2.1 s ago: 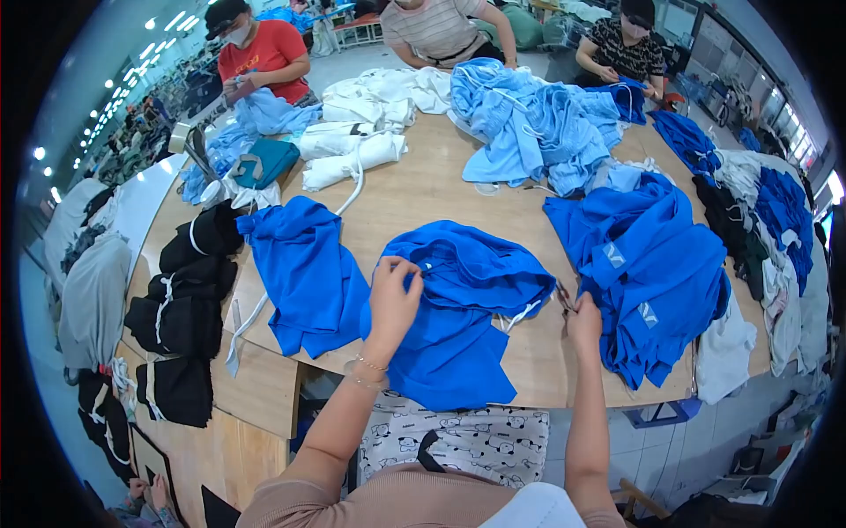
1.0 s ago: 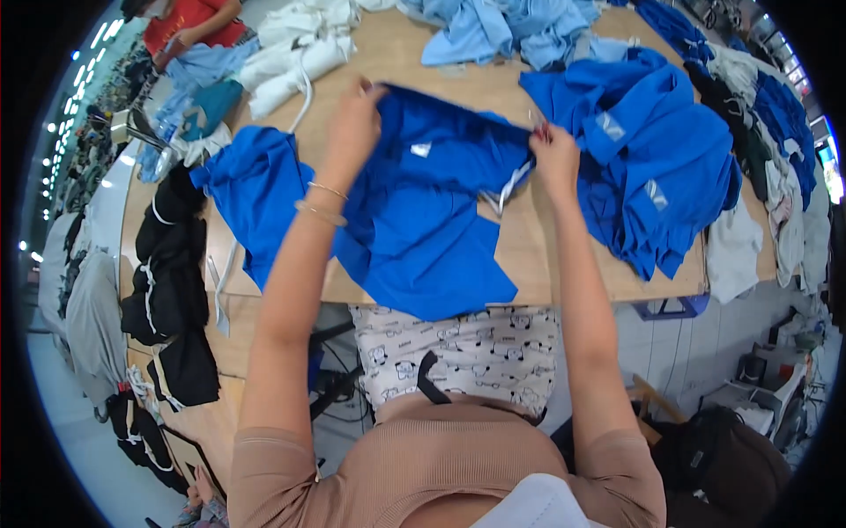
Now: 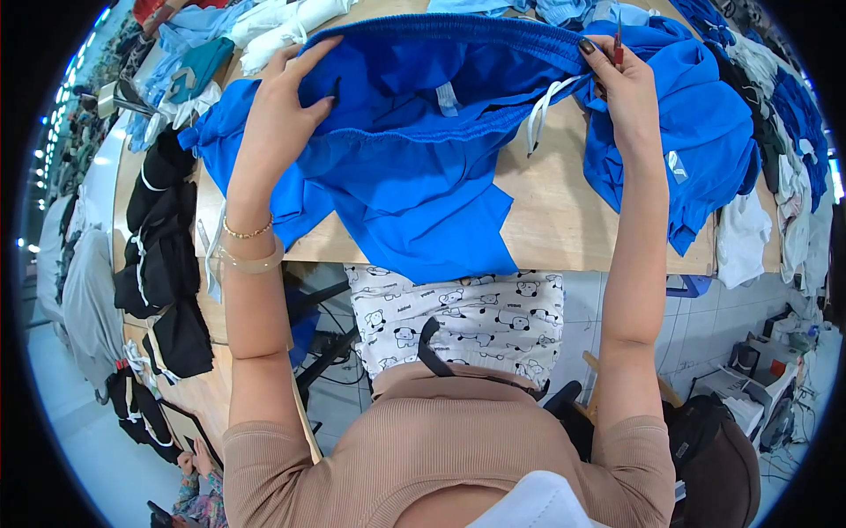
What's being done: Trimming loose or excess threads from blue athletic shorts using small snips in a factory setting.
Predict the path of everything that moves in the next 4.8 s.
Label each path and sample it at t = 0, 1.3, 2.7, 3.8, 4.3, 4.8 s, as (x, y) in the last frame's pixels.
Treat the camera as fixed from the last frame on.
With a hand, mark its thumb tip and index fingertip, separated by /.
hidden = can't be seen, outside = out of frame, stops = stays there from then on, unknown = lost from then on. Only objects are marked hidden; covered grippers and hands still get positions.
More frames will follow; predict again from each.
blue athletic shorts with white drawstring: (423, 145) (451, 72) (464, 176) (475, 175) stops
red-handled thread snips: (617, 48) outside (621, 236) (660, 113) (654, 94) (588, 179)
left hand: (325, 99)/(339, 42) outside (345, 155)/(327, 172) (384, 145)/(395, 152) (403, 186)/(405, 179) (377, 127)/(367, 114)
right hand: (585, 45)/(574, 45) outside (609, 222)/(613, 225) (630, 118)/(627, 112) (624, 101)/(621, 92) (644, 190)/(639, 180)

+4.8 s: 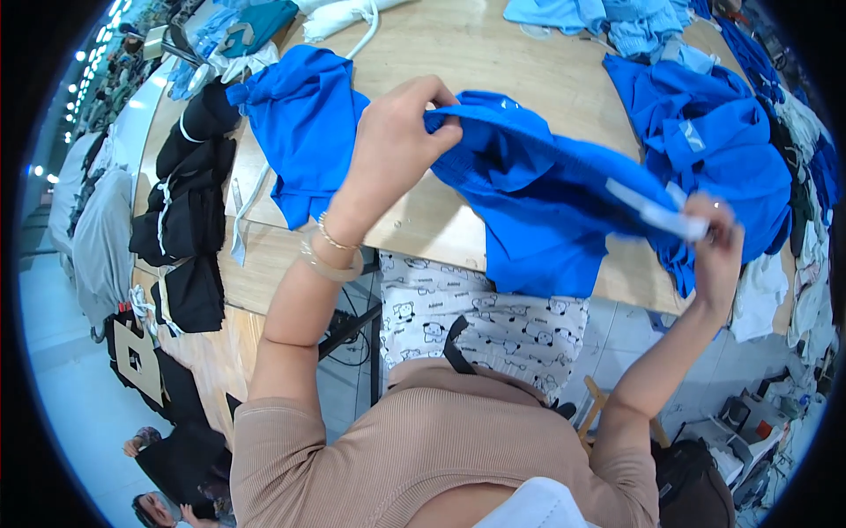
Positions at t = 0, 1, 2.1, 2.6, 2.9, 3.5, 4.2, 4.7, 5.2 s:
blue athletic shorts with white drawstring: (545, 191) (520, 199) stops
red-handled thread snips: (638, 214) (480, 327) (579, 254) stops
left hand: (454, 122)/(446, 108) (508, 229)/(508, 213) (531, 257)/(522, 236) stops
right hand: (687, 235)/(684, 225) (480, 337)/(467, 324) (573, 272)/(589, 232) (568, 273)/(585, 236) (569, 273)/(583, 237) (565, 269)/(581, 232) stops

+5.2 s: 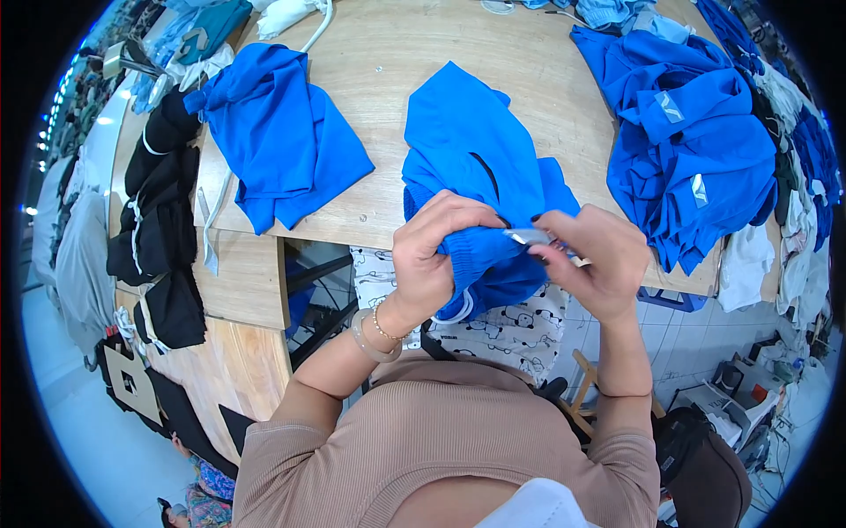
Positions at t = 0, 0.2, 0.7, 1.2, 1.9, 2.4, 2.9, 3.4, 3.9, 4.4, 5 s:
red-handled thread snips: (545, 242) (535, 209) (550, 148) (602, 146) (555, 190) (551, 190) (569, 156) (570, 139) (532, 163) (579, 150) (556, 157)
left hand: (498, 242)/(493, 224) (488, 218)/(484, 198) (486, 155)/(485, 140) (488, 120)/(497, 123) (491, 142)/(489, 143) (491, 142)/(491, 133) (493, 138)/(486, 161) (495, 167)/(491, 156) (489, 135)/(489, 149) (478, 119)/(480, 135) (507, 143)/(501, 151)
right hand: (532, 250)/(548, 219) (511, 225)/(518, 193) (509, 146)/(520, 142) (569, 155)/(561, 167) (538, 197)/(537, 215) (533, 196)/(534, 211) (557, 154)/(541, 156) (531, 143)/(530, 136) (532, 167)/(529, 146) (533, 162)/(540, 142) (536, 176)/(529, 167)

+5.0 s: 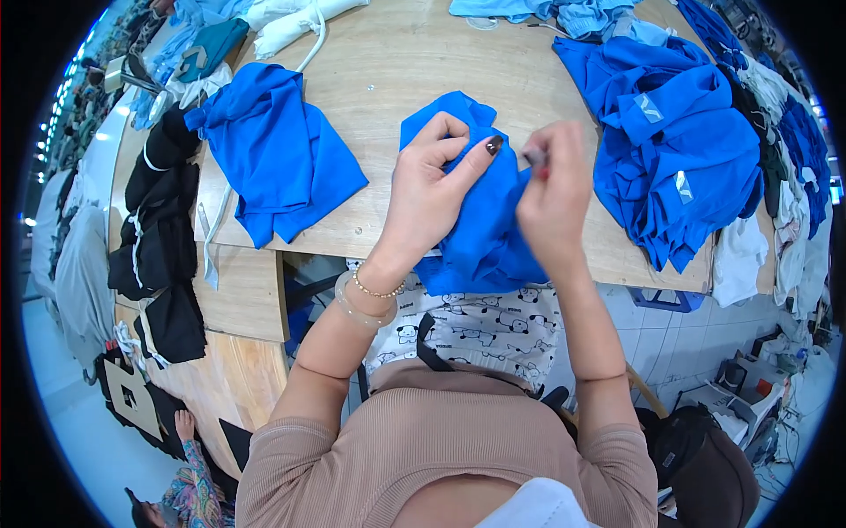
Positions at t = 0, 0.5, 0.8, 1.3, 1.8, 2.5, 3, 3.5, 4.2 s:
red-handled thread snips: (538, 162) (567, 147) (579, 189) (554, 199) (531, 165) (548, 138) (534, 140) (540, 139) (540, 213)
left hand: (492, 152)/(486, 160) (508, 194)/(506, 180) (497, 198)/(500, 179) (497, 192)/(497, 185) (504, 190)/(509, 177) (482, 210)/(471, 190) (495, 234)/(494, 226) (501, 239)/(502, 217) (471, 207)/(479, 186)
right hand: (520, 182)/(513, 172) (539, 153)/(547, 144) (563, 192)/(566, 189) (540, 202)/(544, 199) (523, 163)/(513, 159) (519, 141)/(509, 157) (497, 149)/(502, 170) (497, 139)/(510, 161) (523, 226)/(514, 182)

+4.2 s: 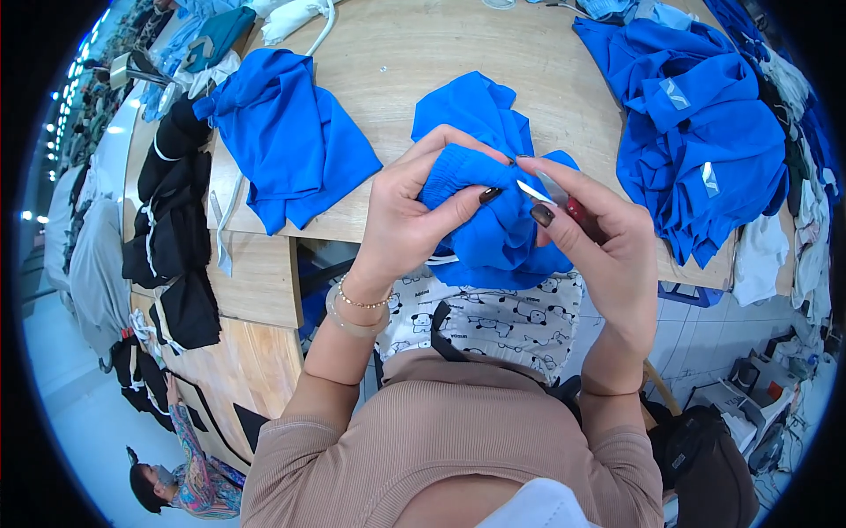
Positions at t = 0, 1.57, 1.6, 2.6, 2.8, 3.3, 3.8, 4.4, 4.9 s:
blue athletic shorts with white drawstring: (486, 182) (485, 181) (485, 182) (488, 165) (495, 161) (494, 165) (499, 194) stops
red-handled thread snips: (562, 203) (545, 198) (545, 198) (581, 206) (550, 208) (544, 208) (568, 170) (553, 177) (559, 173)
left hand: (488, 194)/(497, 171) (473, 180)/(487, 176) (473, 181)/(488, 175) (400, 87)/(466, 63) (359, 85)/(494, 75) (437, 116)/(483, 80) (485, 125)/(497, 125) (495, 135)/(492, 139) (493, 135)/(481, 156)
right hand: (543, 216)/(534, 168) (528, 207)/(517, 156) (528, 208)/(516, 157) (525, 178)/(540, 177) (500, 177)/(516, 167) (489, 195)/(534, 160) (546, 171)/(567, 147) (535, 195)/(558, 168) (532, 192)/(557, 157)

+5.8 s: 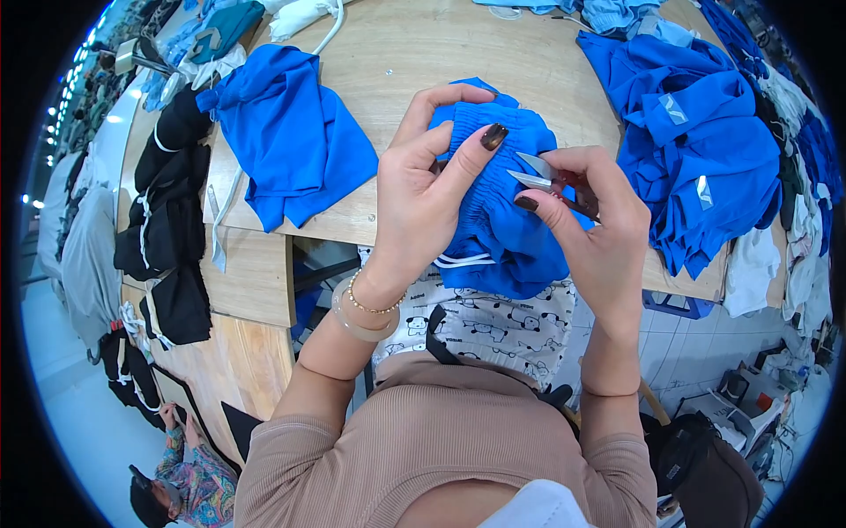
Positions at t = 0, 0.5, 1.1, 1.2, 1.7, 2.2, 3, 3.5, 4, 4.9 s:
red-handled thread snips: (551, 182) (551, 175) (550, 177) (539, 182) (537, 198) (540, 160) (577, 181) (569, 158) (571, 147) (562, 207)
left hand: (495, 137)/(499, 144) (494, 139)/(501, 142) (501, 153)/(498, 157) (499, 150)/(490, 159) (477, 147)/(474, 168) (481, 143)/(498, 153) (500, 146)/(506, 155) (518, 186)/(515, 187) (507, 214)/(508, 200) (508, 174)/(513, 178)
right hand: (525, 198)/(553, 170) (518, 184)/(547, 162) (525, 175)/(528, 163) (521, 191)/(516, 180) (497, 182)/(512, 162) (515, 166)/(516, 157) (540, 174)/(545, 178) (526, 151)/(538, 174) (525, 135)/(544, 165) (550, 219)/(560, 196)

